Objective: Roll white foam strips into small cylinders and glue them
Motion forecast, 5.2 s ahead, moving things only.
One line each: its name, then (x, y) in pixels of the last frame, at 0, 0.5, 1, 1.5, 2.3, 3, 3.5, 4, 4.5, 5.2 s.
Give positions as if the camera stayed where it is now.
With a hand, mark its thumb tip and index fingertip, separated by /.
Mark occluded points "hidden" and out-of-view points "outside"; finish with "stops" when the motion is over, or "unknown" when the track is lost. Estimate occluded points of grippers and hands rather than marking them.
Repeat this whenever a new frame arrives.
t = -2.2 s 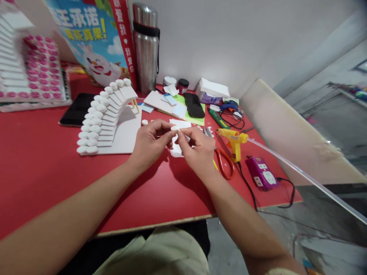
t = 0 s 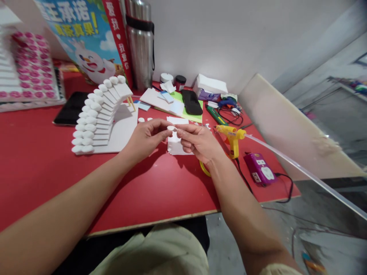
left hand: (177, 131)/(176, 130) (179, 131)/(176, 130) (179, 132)/(178, 131) (175, 128)/(173, 125) (178, 128)/(172, 126) (175, 134)/(174, 127) (174, 135)/(173, 132) (178, 135)/(168, 134) (171, 129)/(165, 136) (176, 134)/(168, 135)
right hand: (175, 132)/(173, 128) (173, 129)/(177, 134) (176, 129)/(178, 134) (176, 128)/(178, 133) (177, 128)/(174, 133) (176, 133)/(172, 138) (175, 133)/(171, 136) (172, 134)/(170, 136) (170, 135)/(169, 125) (169, 139)/(169, 131)

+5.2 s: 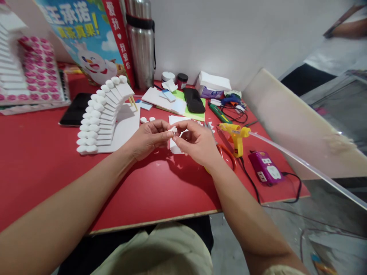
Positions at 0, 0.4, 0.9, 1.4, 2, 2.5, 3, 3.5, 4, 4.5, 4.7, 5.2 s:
small white foam roll: (173, 131) (172, 131) (171, 131) (175, 138) (174, 133) (175, 134) (176, 132) (170, 126) (161, 114) stops
yellow hot glue gun: (236, 134) (236, 134) (236, 134) (236, 134) (236, 134) (236, 134) (236, 134) (234, 131) (239, 102) (191, 124) stops
left hand: (177, 133)/(170, 134) (177, 132)/(171, 132) (173, 129)/(173, 132) (178, 137)/(176, 140) (177, 132)/(173, 134) (179, 133)/(175, 135) (178, 131)/(174, 133) (171, 125)/(168, 126) (163, 114)/(160, 116) stops
right hand: (171, 138)/(171, 130) (170, 132)/(174, 131) (175, 130)/(176, 126) (178, 134)/(175, 134) (174, 129)/(178, 129) (175, 129)/(180, 135) (188, 129)/(192, 140) (228, 138)/(234, 144) (216, 110)/(215, 111) (181, 130)/(182, 143) stops

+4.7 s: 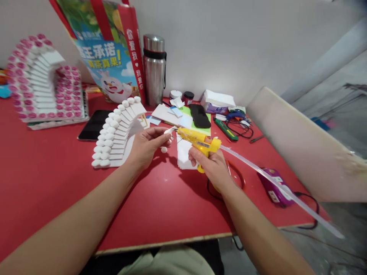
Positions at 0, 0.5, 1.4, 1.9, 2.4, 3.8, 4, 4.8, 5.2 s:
small white foam roll: (169, 132) (169, 131) (170, 132) (171, 133) (170, 131) (176, 137) (178, 139) (184, 144) (184, 145)
yellow hot glue gun: (200, 142) (199, 144) (199, 144) (201, 142) (199, 145) (243, 150) stops
left hand: (172, 134)/(169, 133) (172, 134)/(169, 133) (172, 134)/(168, 134) (173, 134)/(168, 135) (170, 133)/(167, 133) (177, 138)/(174, 138) (179, 140)/(176, 139) (186, 146)/(182, 145) (187, 147)/(182, 147)
right hand: (190, 148)/(191, 160) (189, 149)/(191, 159) (189, 149)/(192, 159) (191, 146)/(195, 159) (188, 149)/(192, 160) (237, 164)/(242, 162) (241, 178)/(240, 168) (189, 144)/(188, 142) (189, 144)/(187, 143)

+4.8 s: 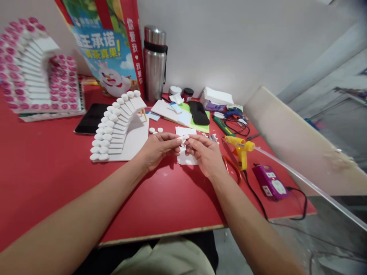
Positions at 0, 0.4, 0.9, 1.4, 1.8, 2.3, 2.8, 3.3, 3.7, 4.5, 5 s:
right hand: (189, 139)/(188, 138) (188, 139)/(187, 139) (188, 140)/(186, 142) (188, 141)/(185, 144) (187, 144)/(182, 143) (187, 146)/(179, 143) (187, 149)/(178, 141) (189, 148)/(179, 139) (188, 147)/(181, 142) (193, 138)/(192, 142) (185, 142)/(187, 145)

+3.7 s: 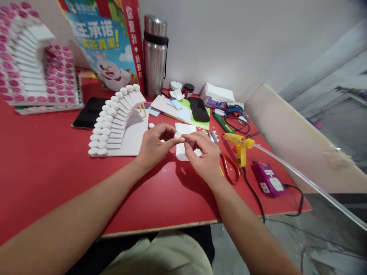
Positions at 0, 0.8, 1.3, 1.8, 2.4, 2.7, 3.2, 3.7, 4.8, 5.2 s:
small white foam roll: (178, 136) (180, 138) (182, 141) (180, 135) (183, 139) (183, 140) (180, 141) (182, 143) (178, 134) (175, 133)
yellow hot glue gun: (241, 144) (241, 144) (241, 144) (241, 144) (241, 144) (241, 144) (241, 144) (241, 144) (252, 143) (215, 136)
left hand: (184, 139)/(175, 137) (186, 141)/(180, 139) (185, 141)/(182, 141) (184, 138)/(180, 134) (188, 141)/(186, 138) (187, 140)/(186, 138) (187, 143)/(183, 141) (185, 143)/(183, 144) (180, 134)/(178, 133) (178, 132)/(176, 134)
right hand: (188, 143)/(180, 138) (192, 133)/(192, 138) (184, 138)/(187, 140) (184, 142)/(187, 135) (186, 138)/(187, 138) (184, 139)/(186, 139) (185, 142)/(183, 145) (184, 140)/(185, 143) (239, 145)/(241, 145) (205, 141)/(202, 146)

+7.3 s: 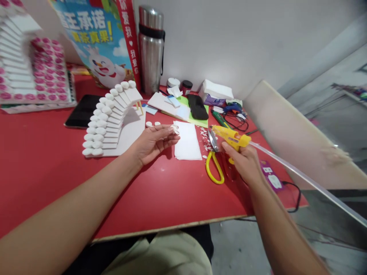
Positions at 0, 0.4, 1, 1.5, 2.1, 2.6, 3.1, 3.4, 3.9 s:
small white foam roll: (175, 130) (180, 134) (181, 137) (181, 137) (180, 135) (180, 136) (182, 135) (174, 128) (172, 127)
yellow hot glue gun: (232, 140) (241, 152) (216, 149) (216, 149) (235, 144) (241, 144) (244, 144) stops
left hand: (175, 129)/(174, 129) (181, 135)/(180, 135) (186, 136)/(182, 137) (185, 137)/(182, 137) (182, 134)/(181, 134) (182, 136)/(181, 134) (183, 135)/(184, 134) (177, 129)/(174, 129) (175, 127)/(174, 128)
right hand: (222, 143)/(220, 148) (230, 155)/(225, 162) (208, 154)/(209, 167) (208, 155)/(210, 167) (224, 147)/(222, 154) (230, 146)/(235, 151) unknown

